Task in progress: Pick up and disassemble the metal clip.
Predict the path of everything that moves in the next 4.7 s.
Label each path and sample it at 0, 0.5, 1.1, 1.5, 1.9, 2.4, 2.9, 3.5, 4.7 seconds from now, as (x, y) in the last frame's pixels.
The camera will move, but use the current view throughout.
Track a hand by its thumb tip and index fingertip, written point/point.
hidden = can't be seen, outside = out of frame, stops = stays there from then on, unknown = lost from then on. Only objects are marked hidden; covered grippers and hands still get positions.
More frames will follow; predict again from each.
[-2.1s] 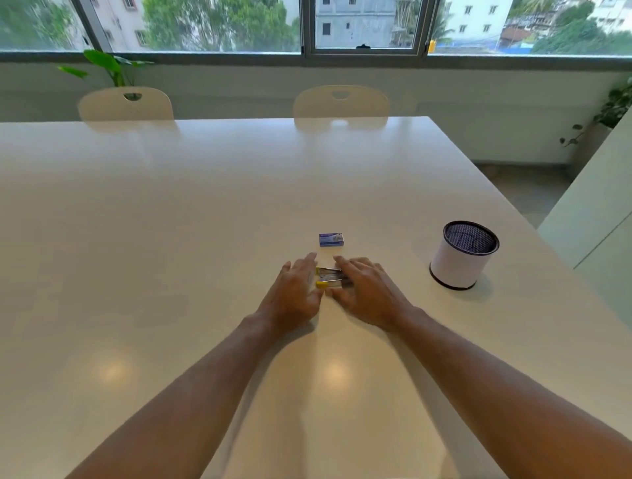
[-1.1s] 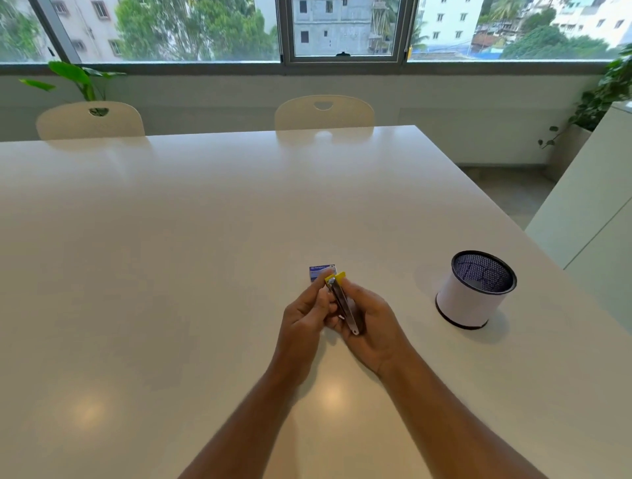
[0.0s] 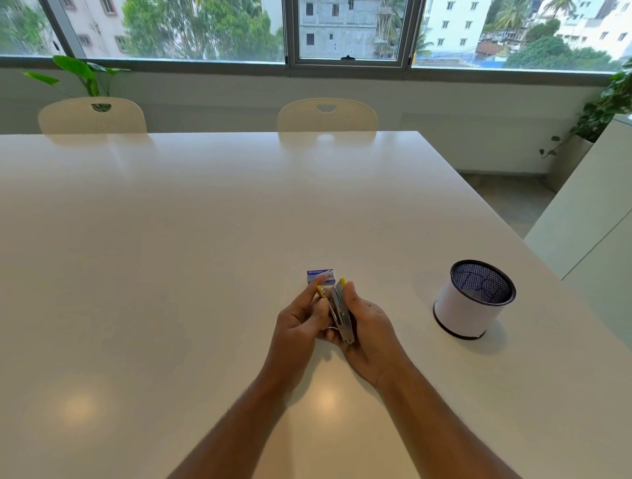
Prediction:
metal stapler with yellow tips: (339, 310) (335, 302) (337, 308) (341, 303) (330, 301) (333, 321) (331, 323) (331, 321) (326, 345)
left hand: (323, 300)/(334, 277) (308, 296)/(326, 284) (304, 285)/(317, 278) (325, 305)/(334, 295) (324, 304)/(329, 296) (326, 305)/(332, 297) (323, 304)/(333, 303) (315, 298)/(328, 299) (314, 304)/(327, 287)
right hand: (346, 283)/(316, 295) (315, 306)/(322, 287) (318, 308)/(322, 288) (328, 304)/(330, 284) (335, 302)/(332, 281) (339, 301)/(329, 289) (334, 300)/(326, 291) (340, 292)/(335, 282) (330, 303)/(316, 286)

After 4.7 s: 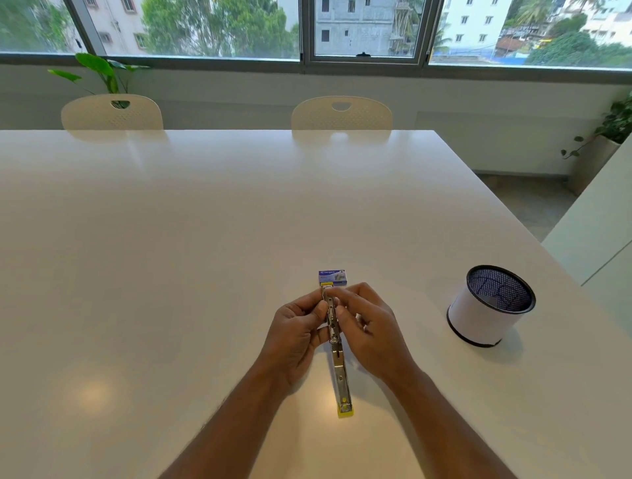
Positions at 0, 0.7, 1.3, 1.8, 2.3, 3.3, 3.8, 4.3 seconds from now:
metal stapler with yellow tips: (337, 348) (336, 349) (336, 347) (334, 344) (331, 346) (337, 313) (341, 311) (340, 306)
left hand: (326, 305)/(339, 289) (324, 307)/(335, 289) (323, 309)/(335, 290) (319, 305)/(331, 291) (328, 307)/(338, 288) (338, 315)/(349, 305) (341, 321)/(357, 308) (342, 308)/(357, 308)
right hand: (342, 306)/(328, 288) (344, 310)/(331, 309) (345, 313)/(329, 302) (345, 324)/(327, 314) (355, 304)/(342, 294) (359, 297)/(334, 303) (357, 303)/(332, 300) (351, 306)/(329, 300)

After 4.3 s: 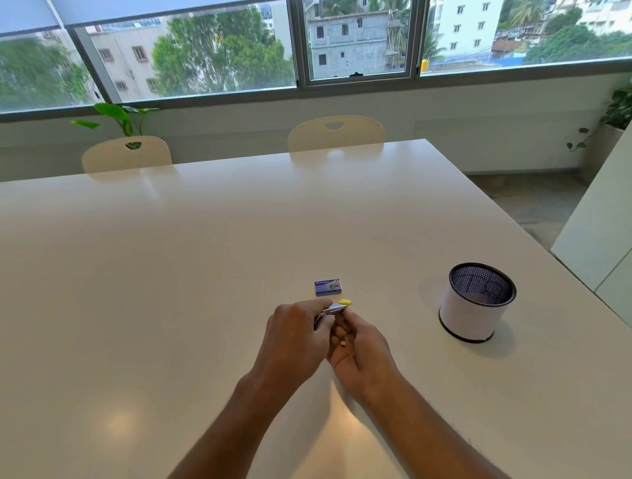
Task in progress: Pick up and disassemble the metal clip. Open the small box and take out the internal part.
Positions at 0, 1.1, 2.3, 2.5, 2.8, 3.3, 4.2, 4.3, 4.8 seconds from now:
metal stapler with yellow tips: (330, 312) (293, 351) (331, 350) stops
left hand: (329, 313)/(343, 312) (286, 321)/(287, 313) (295, 355)/(296, 344) (302, 339)/(299, 336) (308, 327)/(310, 332) (306, 319)/(307, 329) (300, 308)/(306, 305) (301, 305)/(306, 301) (310, 295)/(308, 297)
right hand: (341, 311)/(320, 307) (299, 336)/(309, 342) (383, 330)/(361, 336) (393, 304)/(385, 297) (464, 259)/(453, 252) (495, 278)/(460, 272) (344, 303)/(346, 279) (338, 299)/(342, 274) (340, 297)/(334, 287)

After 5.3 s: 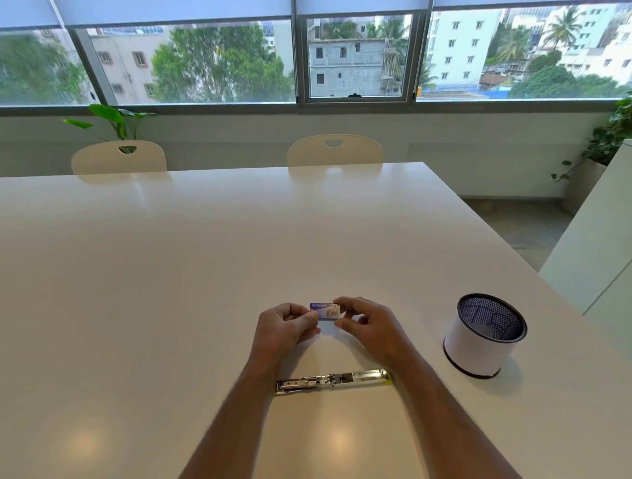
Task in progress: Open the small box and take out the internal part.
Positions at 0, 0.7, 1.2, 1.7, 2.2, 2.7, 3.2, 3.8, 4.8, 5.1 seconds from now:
short silver strip of staples: hidden hidden hidden hidden (343, 300) (342, 300) (328, 305) (329, 305) (348, 335) (349, 342)
left hand: (315, 316)/(312, 318) (316, 311)/(317, 316) (314, 310)/(315, 314) (315, 310)/(318, 316) (314, 313)/(313, 318) (309, 314)/(301, 312) (323, 309)/(323, 312) (324, 312)/(328, 307) (313, 309)/(316, 302) (316, 311)/(320, 308)
right hand: (338, 321)/(333, 303) (336, 313)/(334, 295) (347, 307)/(342, 307) (343, 307)/(343, 309) (347, 307)/(348, 308) (350, 306)/(344, 300) (337, 310)/(332, 304) (334, 314)/(327, 304) (358, 335)/(355, 340) (353, 323)/(348, 318)

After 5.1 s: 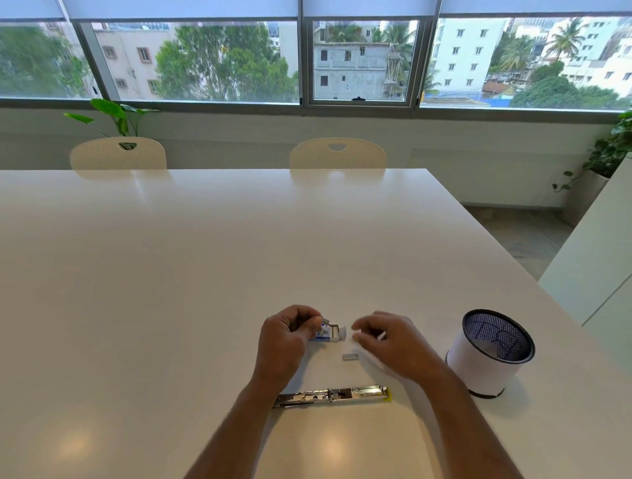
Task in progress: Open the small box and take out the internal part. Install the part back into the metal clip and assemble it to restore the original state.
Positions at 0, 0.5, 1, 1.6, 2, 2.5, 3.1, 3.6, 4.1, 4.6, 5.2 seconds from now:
metal stapler with yellow tips: (331, 395) (331, 395) (331, 395) (331, 395) (331, 395) (331, 395) (331, 395) (322, 398) (328, 364) (328, 389) (334, 386)
left hand: (316, 323)/(321, 320) (321, 322)/(324, 316) (306, 341)/(311, 312) (306, 337)/(310, 316) (313, 332)/(315, 312) (321, 331)/(321, 310) (311, 332)/(313, 313) (286, 329)/(289, 322) (310, 362)/(319, 352) (323, 366)/(338, 355) (326, 359)/(338, 347)
right hand: (354, 337)/(349, 331) (341, 328)/(333, 321) (341, 329)/(338, 328) (355, 317)/(348, 313) (344, 319)/(344, 315) (342, 317)/(341, 315) (343, 326)/(337, 315) (327, 397)/(322, 397) (325, 376)/(329, 376) (339, 364)/(334, 355) (349, 334)/(330, 323)

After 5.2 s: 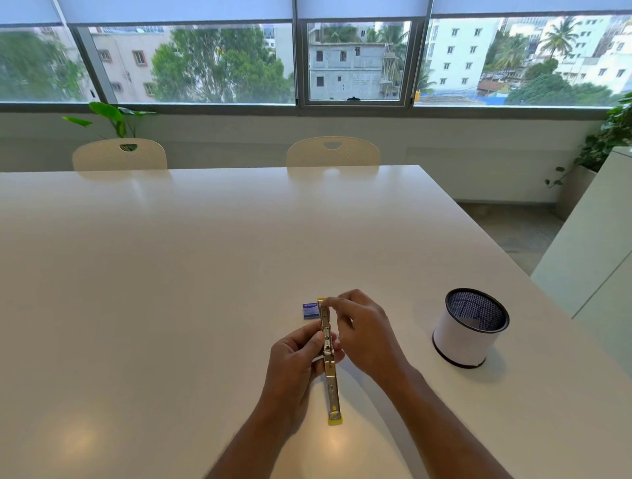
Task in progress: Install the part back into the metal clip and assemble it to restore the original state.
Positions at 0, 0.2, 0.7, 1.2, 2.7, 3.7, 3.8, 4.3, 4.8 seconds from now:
short silver strip of staples: (344, 334) (344, 334) (344, 334) (344, 334) (344, 334) (344, 334) (343, 336) (343, 324) (329, 321)
right hand: (342, 311)/(324, 302) (340, 311)/(322, 303) (344, 325)/(325, 326) (326, 332)/(323, 332) (329, 340)/(324, 336) (348, 334)/(345, 321) (345, 332)/(343, 326) (345, 325)/(343, 325) (333, 327)/(328, 316)

